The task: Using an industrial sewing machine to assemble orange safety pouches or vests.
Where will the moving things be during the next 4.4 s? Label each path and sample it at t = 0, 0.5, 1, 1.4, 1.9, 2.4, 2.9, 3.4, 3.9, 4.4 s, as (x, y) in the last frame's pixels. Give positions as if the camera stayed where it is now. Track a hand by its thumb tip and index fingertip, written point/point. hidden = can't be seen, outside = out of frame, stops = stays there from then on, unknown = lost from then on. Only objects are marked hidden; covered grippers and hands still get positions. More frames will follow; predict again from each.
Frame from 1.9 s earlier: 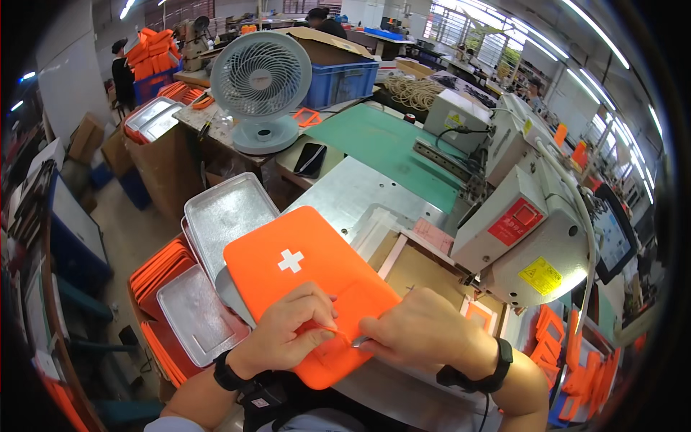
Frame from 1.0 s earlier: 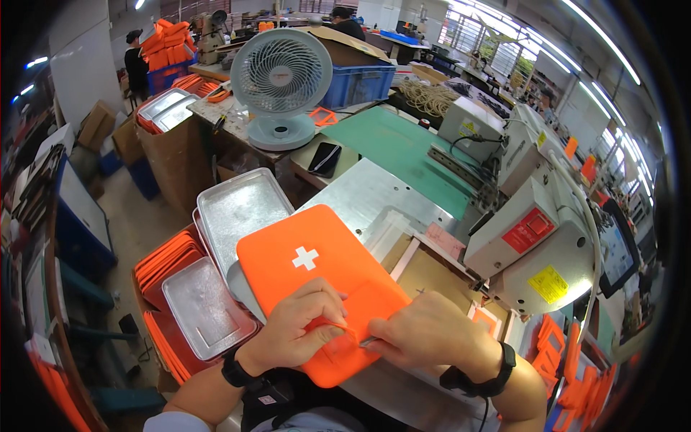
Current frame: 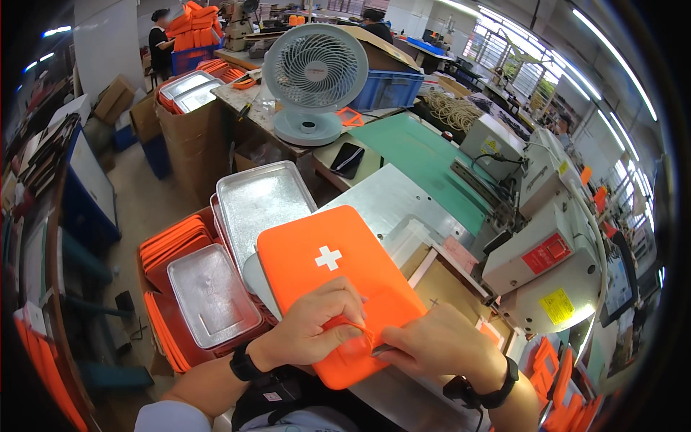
orange-framed clear window pocket: (365, 323) (366, 323) (365, 323) (362, 322) (362, 323) (356, 328) (368, 321) (334, 325) (333, 325) (328, 330)
small metal thread snips: (381, 350) (376, 354) (373, 354) (369, 357) (365, 360) (367, 357) (370, 355) (358, 358) (355, 360) (353, 364)
left hand: (362, 331)/(356, 327) (359, 329)/(351, 324) (360, 329)/(352, 325) (354, 326)/(344, 321) (353, 327)/(344, 322) (344, 342)/(319, 317) (360, 359)/(332, 344) (343, 353)/(344, 348) (342, 356)/(345, 349) (342, 357)/(339, 356)
right hand: (384, 355)/(400, 348) (380, 358)/(399, 351) (377, 360)/(399, 350) (373, 360)/(396, 353) (364, 365)/(389, 356) (358, 360)/(383, 359) (375, 362)/(388, 359) (367, 366)/(386, 358) (362, 369)/(386, 359) (362, 371)/(386, 367)

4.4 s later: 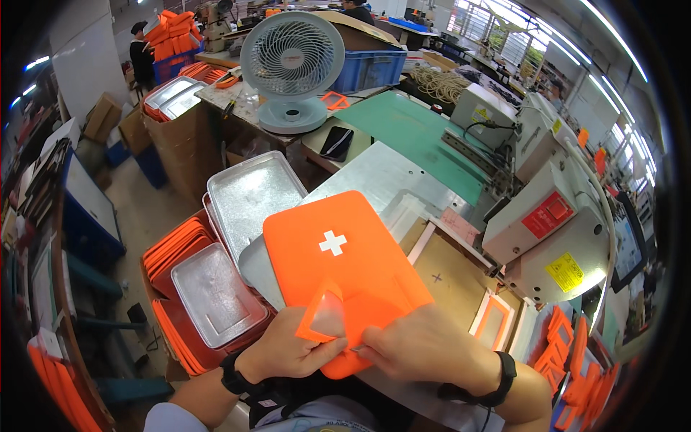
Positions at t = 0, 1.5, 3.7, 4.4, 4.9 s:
orange case shell with white cross: (348, 281) (350, 281) (380, 286) stops
orange-framed clear window pocket: (327, 315) (327, 308) (375, 298) stops
small metal thread snips: (357, 349) (352, 351) (412, 343) stops
left hand: (344, 342)/(342, 341) (341, 337)/(335, 339) (388, 321)/(382, 335) (386, 318)/(374, 335) (386, 317)/(373, 335)
right hand: (367, 355)/(392, 349) (351, 360)/(381, 364) (423, 365)/(427, 352) (410, 353)/(424, 354) (410, 352)/(427, 353)

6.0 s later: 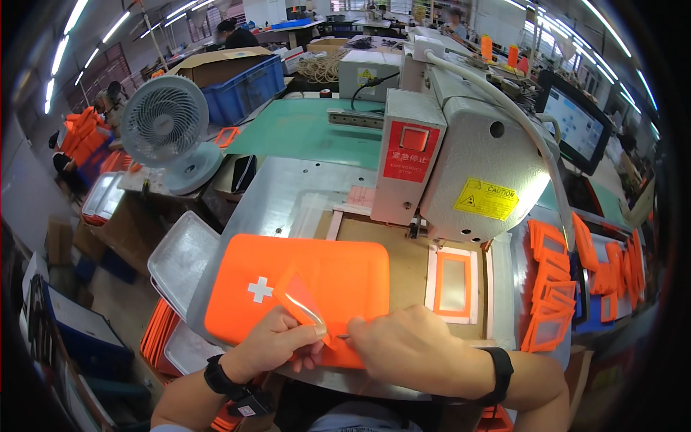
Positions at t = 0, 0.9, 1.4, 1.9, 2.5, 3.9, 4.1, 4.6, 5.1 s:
orange-framed clear window pocket: (303, 303) (300, 302) (298, 302) (295, 304) (298, 305) (281, 308) (278, 308) (276, 306) (253, 296)
small metal thread snips: (344, 337) (339, 335) (336, 334) (335, 335) (329, 334) (322, 333) stops
left hand: (322, 325)/(320, 344) (314, 326)/(310, 348) (310, 325)/(303, 351) (306, 325)/(300, 351) (309, 332)/(309, 352) (287, 335)/(282, 352) (285, 333)/(282, 348) (276, 329)/(275, 345) (241, 308)/(245, 327)
right hand: (367, 347)/(373, 341) (347, 346)/(371, 339) (345, 347)/(369, 340) (341, 345)/(364, 339) (337, 345)/(362, 339) (327, 341)/(353, 336) (328, 342)/(354, 335) (325, 340)/(353, 332) (322, 341)/(350, 336)

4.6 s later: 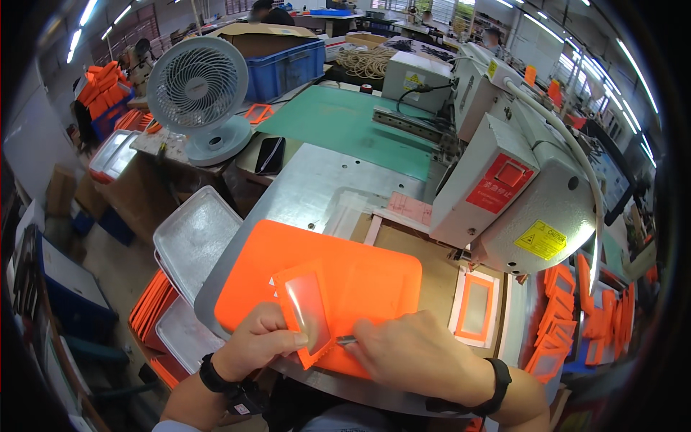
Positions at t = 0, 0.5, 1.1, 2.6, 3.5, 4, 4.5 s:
orange case shell with white cross: (320, 298) (320, 298) (320, 298) (320, 298) (320, 298) (347, 292) (324, 295)
orange-framed clear window pocket: (307, 312) (281, 297) (345, 386) (588, 380) hidden hidden hidden
small metal thread snips: (347, 340) (344, 343) (467, 355) (580, 408) hidden hidden (419, 324)
left hand: (304, 336)/(299, 352) (267, 309)/(268, 330) (346, 414)/(347, 412) (446, 399)/(465, 388) (472, 410)/(482, 403) (348, 362)/(334, 322) (348, 371)/(334, 325)
right hand: (351, 351)/(379, 346) (346, 352)/(375, 349) (438, 366)/(428, 364) (582, 393)/(578, 397) (600, 393)/(599, 389) (467, 383)/(454, 359) (426, 327)/(403, 308)

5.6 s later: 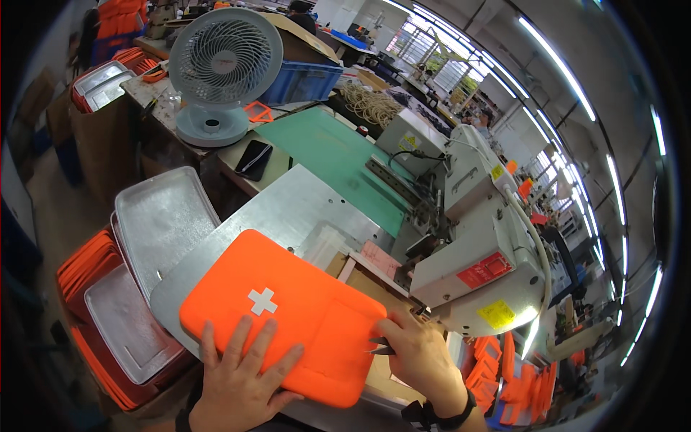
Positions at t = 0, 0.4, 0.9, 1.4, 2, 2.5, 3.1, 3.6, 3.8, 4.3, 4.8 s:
small metal thread snips: (382, 347) (378, 345) (384, 343) (367, 337) (366, 412) (362, 409) (351, 400) (342, 397) (337, 396) (383, 360) (393, 346)
right hand: (387, 342)/(369, 321) (390, 342)/(375, 325) (387, 344)/(372, 320) (367, 333)/(353, 315) (367, 394)/(341, 378) (364, 394)/(341, 379) (346, 389)/(337, 379) (342, 391)/(320, 371) (352, 388)/(326, 369) (389, 361)/(371, 329) (388, 352)/(379, 328)

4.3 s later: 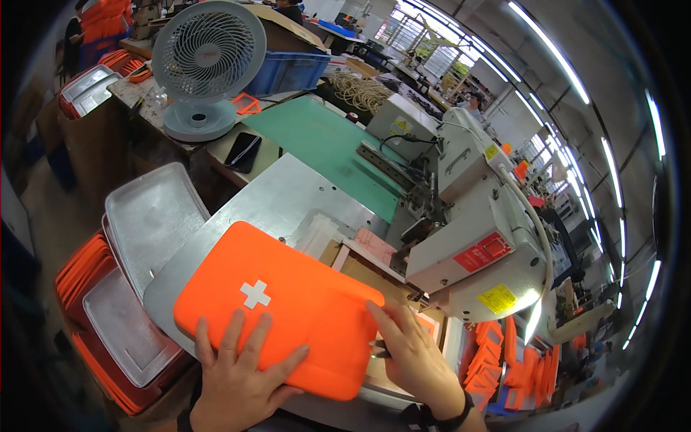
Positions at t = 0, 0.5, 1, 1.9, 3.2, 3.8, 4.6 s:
small metal thread snips: (381, 350) (391, 335) (382, 336) (400, 398) (359, 387) (361, 386) (382, 378)
left hand: (297, 389)/(302, 350) (296, 390)/(299, 350) (295, 391)/(299, 352) (295, 391)/(301, 353) (295, 390)/(279, 344) (297, 390)/(277, 342) (219, 366)/(178, 294)
right hand: (387, 351)/(367, 318) (386, 341)/(375, 317) (382, 338)/(369, 311) (387, 373)/(366, 355) (361, 386)/(340, 359) (364, 392)/(346, 373) (378, 380)/(372, 344)

